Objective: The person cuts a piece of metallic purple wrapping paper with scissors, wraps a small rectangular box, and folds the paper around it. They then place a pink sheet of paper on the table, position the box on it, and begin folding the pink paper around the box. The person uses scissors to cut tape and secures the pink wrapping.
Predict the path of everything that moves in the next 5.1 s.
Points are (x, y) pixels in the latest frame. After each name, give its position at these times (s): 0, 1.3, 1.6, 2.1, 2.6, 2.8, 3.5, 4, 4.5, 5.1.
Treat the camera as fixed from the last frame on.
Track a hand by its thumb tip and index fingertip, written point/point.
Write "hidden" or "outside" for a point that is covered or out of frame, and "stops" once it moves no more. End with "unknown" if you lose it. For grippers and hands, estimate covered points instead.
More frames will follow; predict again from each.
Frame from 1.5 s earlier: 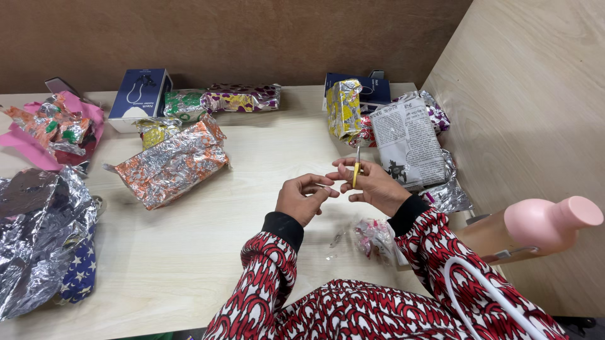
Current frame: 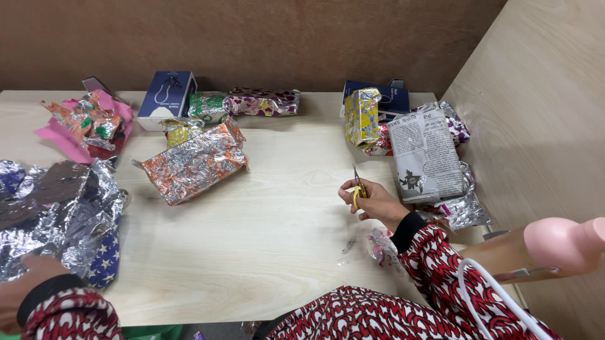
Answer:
yellow-handled scissors: (357, 189) (338, 188) (334, 222) (347, 199) (349, 184) (360, 166) (347, 189) (351, 174) (387, 179) (411, 144)
purple heart-patterned foil sheet: hidden (271, 200) (313, 254) (288, 211) (281, 198) (288, 193) (294, 217) (288, 190) (342, 178) (350, 168)
blue star-patterned foil sheet: (11, 179) (237, 132) (253, 171) (174, 163) (154, 142) (149, 135) (165, 120) (155, 138) (123, 236) (121, 240)
orange floral foil sheet with silver back: hidden (275, 165) (270, 168) (262, 173) (256, 158) (259, 147) (265, 251) (269, 152) (293, 153) (309, 204)
small clear tape roll: hidden hidden hidden hidden hidden (182, 177) (191, 174) (196, 172) (260, 206) (323, 239)
left hand: (84, 254)/(54, 254) (318, 212)/(303, 206) (262, 176)/(225, 184) (186, 165)/(185, 182) (149, 147)/(168, 167) (149, 139)/(177, 159) (170, 130)/(192, 139) (152, 150)/(180, 154) (72, 208)/(35, 249) (315, 204)/(329, 216)
right hand: (339, 192)/(343, 194) (320, 196)/(325, 199) (317, 243)/(323, 240) (328, 214)/(336, 210) (329, 194)/(338, 196) (343, 160)/(333, 173) (328, 197)/(344, 204) (335, 187)/(341, 187) (369, 182)/(371, 185) (398, 134)/(377, 138)

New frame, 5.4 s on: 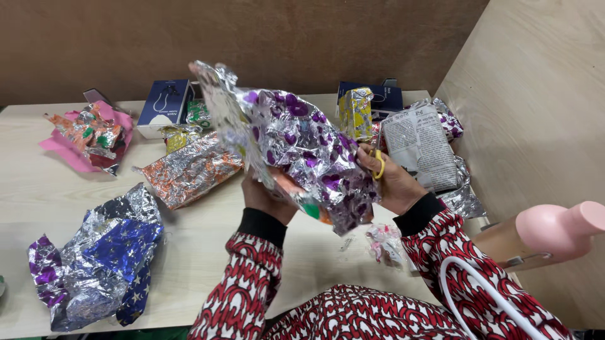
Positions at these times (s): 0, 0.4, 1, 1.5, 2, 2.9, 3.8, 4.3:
yellow-handled scissors: (378, 157) (367, 161) (389, 158) (395, 166) (397, 168) (378, 182) (366, 204) (363, 210)
purple heart-patterned foil sheet: (312, 156) (312, 163) (337, 144) (336, 180) (346, 184) (338, 177) stops
orange floral foil sheet with silver back: (246, 137) (242, 121) (258, 152) (194, 182) (178, 186) (259, 190) (285, 207) (289, 188)
small clear tape roll: (303, 217) (281, 187) hidden hidden hidden hidden hidden hidden
left hand: (261, 159)/(290, 146) (259, 159)/(285, 152) (231, 169)/(240, 174) (132, 171)/(133, 176) (97, 167)/(79, 164) (220, 178)/(214, 181) (259, 194)/(238, 195) (256, 164)/(237, 166)
right hand: (361, 151)/(353, 149) (352, 156)/(345, 154) (379, 151)/(374, 147) (375, 167)/(380, 168) (385, 173)/(393, 173) (359, 185)/(364, 173) (355, 214)/(370, 202) (350, 212)/(375, 174)

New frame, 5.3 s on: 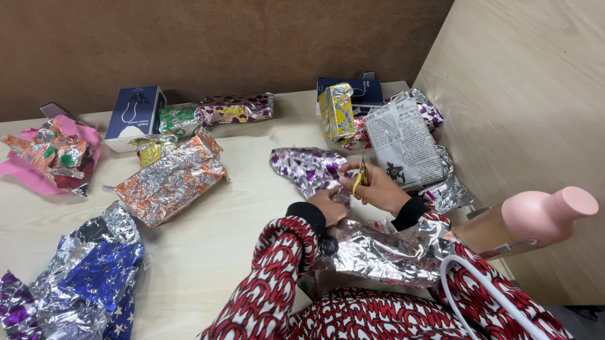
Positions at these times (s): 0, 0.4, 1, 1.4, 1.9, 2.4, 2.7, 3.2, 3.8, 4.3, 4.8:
yellow-handled scissors: (360, 175) (367, 171) (362, 187) (360, 182) (360, 182) (360, 184) (359, 184) (357, 179) (361, 172) (365, 168) (382, 158)
purple heart-patterned foil sheet: (310, 170) (316, 180) (311, 153) stops
orange floral foil sheet with silver back: (378, 253) (377, 256) (353, 243) (353, 231) (358, 229) (340, 235) (339, 231) (341, 226) (345, 213) (336, 201) (314, 186)
left hand: (346, 214)/(337, 197) (346, 227)/(333, 207) (331, 199)/(327, 171) (334, 187)/(330, 165) (337, 183)/(327, 169) (331, 181)/(331, 174) (334, 181)/(329, 180) (329, 167)/(323, 166) (332, 163)/(323, 163) (294, 185)/(287, 173) (248, 163)/(243, 164)
right hand: (343, 184)/(341, 174) (348, 177)/(353, 175) (348, 190)/(341, 189) (347, 191)/(338, 180) (350, 178)/(337, 179) (340, 188)/(338, 190) (340, 187)/(340, 189) (336, 181)/(336, 184) (340, 172)/(339, 174) (345, 167)/(344, 169) (364, 154)/(351, 161)

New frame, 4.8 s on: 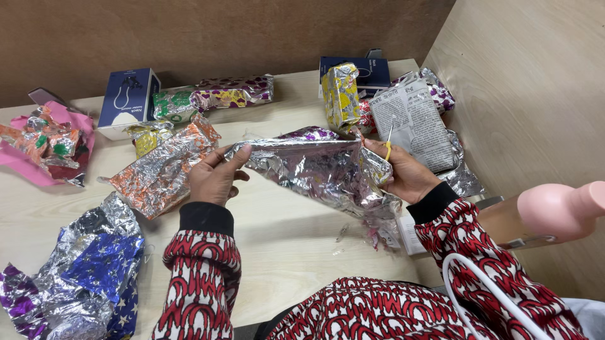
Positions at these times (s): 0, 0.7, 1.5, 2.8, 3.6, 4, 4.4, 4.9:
yellow-handled scissors: (389, 145) (374, 171) (361, 182) (331, 203) (363, 180) (351, 186) (361, 175) (371, 171)
orange floral foil sheet with silver back: (317, 175) (324, 199) (304, 199) (294, 209) (302, 204) (298, 206) (309, 196) (311, 182)
left hand: (248, 150)/(243, 151) (302, 184)/(293, 187) (285, 186)/(282, 186) (268, 201)/(258, 196) (277, 190)/(271, 189) (270, 198)/(261, 204) (307, 231)/(300, 232) (291, 221)/(284, 221)
right hand: (369, 142)/(356, 148) (355, 166)/(351, 174) (343, 185)/(343, 192) (316, 217)/(308, 192) (343, 175)/(343, 185) (333, 192)/(346, 195) (345, 179)/(347, 184) (351, 173)/(359, 176)

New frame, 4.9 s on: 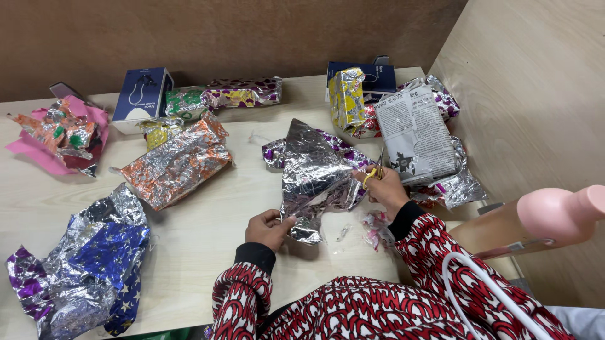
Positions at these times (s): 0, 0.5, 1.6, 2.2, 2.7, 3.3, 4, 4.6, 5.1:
yellow-handled scissors: (373, 172) (375, 174) (356, 190) (353, 185) (350, 182) (348, 174) (349, 176) (347, 191) (333, 199)
purple heart-patterned foil sheet: (338, 151) (338, 151) (338, 151) (338, 151) (338, 151) (338, 151) (317, 152) (311, 174) (293, 174)
orange floral foil sheet with silver back: (314, 181) (315, 186) (318, 222) (290, 186) (286, 179) (279, 174) (284, 174) (266, 219) (230, 243)
small clear tape roll: hidden hidden hidden hidden hidden hidden hidden (256, 209) (214, 218)
left hand: (294, 219)/(287, 220) (287, 218)/(281, 219) (332, 195)/(333, 189) (327, 195)/(319, 194) (323, 192)/(319, 192) (320, 184)/(318, 186) (325, 187)/(315, 188) (271, 198)/(265, 201) (231, 198)/(224, 202)
right hand: (354, 173)/(362, 176) (354, 175)/(359, 177) (338, 199)/(340, 197) (334, 187)/(333, 192) (333, 186)/(331, 191) (330, 177)/(329, 182) (330, 181)/(329, 183) (334, 193)/(347, 180) (323, 201)/(335, 185)

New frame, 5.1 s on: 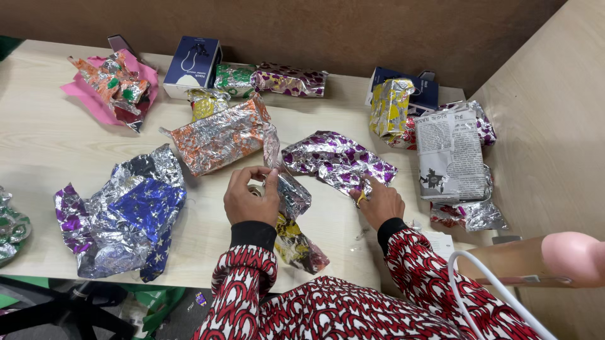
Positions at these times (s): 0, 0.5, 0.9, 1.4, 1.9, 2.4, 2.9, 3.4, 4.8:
yellow-handled scissors: (362, 195) (349, 161) (232, 164) (269, 158) (297, 143) (305, 153) (248, 127) (207, 101) (189, 123)
purple heart-patterned foil sheet: (336, 161) (312, 144) (246, 136) (239, 134) (282, 152) (281, 155) (240, 218) stops
orange floral foil sheet with silver back: (288, 208) (138, 139) (169, 202) (159, 181) stops
small clear tape roll: (256, 187) (128, 165) (141, 170) (156, 175) (242, 166) hidden hidden hidden hidden
blue and white rectangular box: (193, 66) (193, 66) (193, 66) (193, 66) (193, 66) (193, 66) (193, 66) (185, 77) (128, 83)
left hand: (275, 172)/(268, 174) (148, 131)/(137, 140) (134, 164)/(137, 174) (158, 143)/(169, 149) (261, 153)/(257, 154) (235, 122)/(252, 124) (175, 104)/(172, 104) (187, 104)/(179, 106) (118, 116)/(127, 130)
right hand: (352, 194)/(366, 181) (330, 154)/(333, 151) (208, 173)/(208, 160) (242, 165)/(246, 157) (272, 146)/(267, 143) (284, 157)/(289, 153) (228, 136)/(230, 130) (195, 101)/(205, 107) (165, 110)/(180, 131)

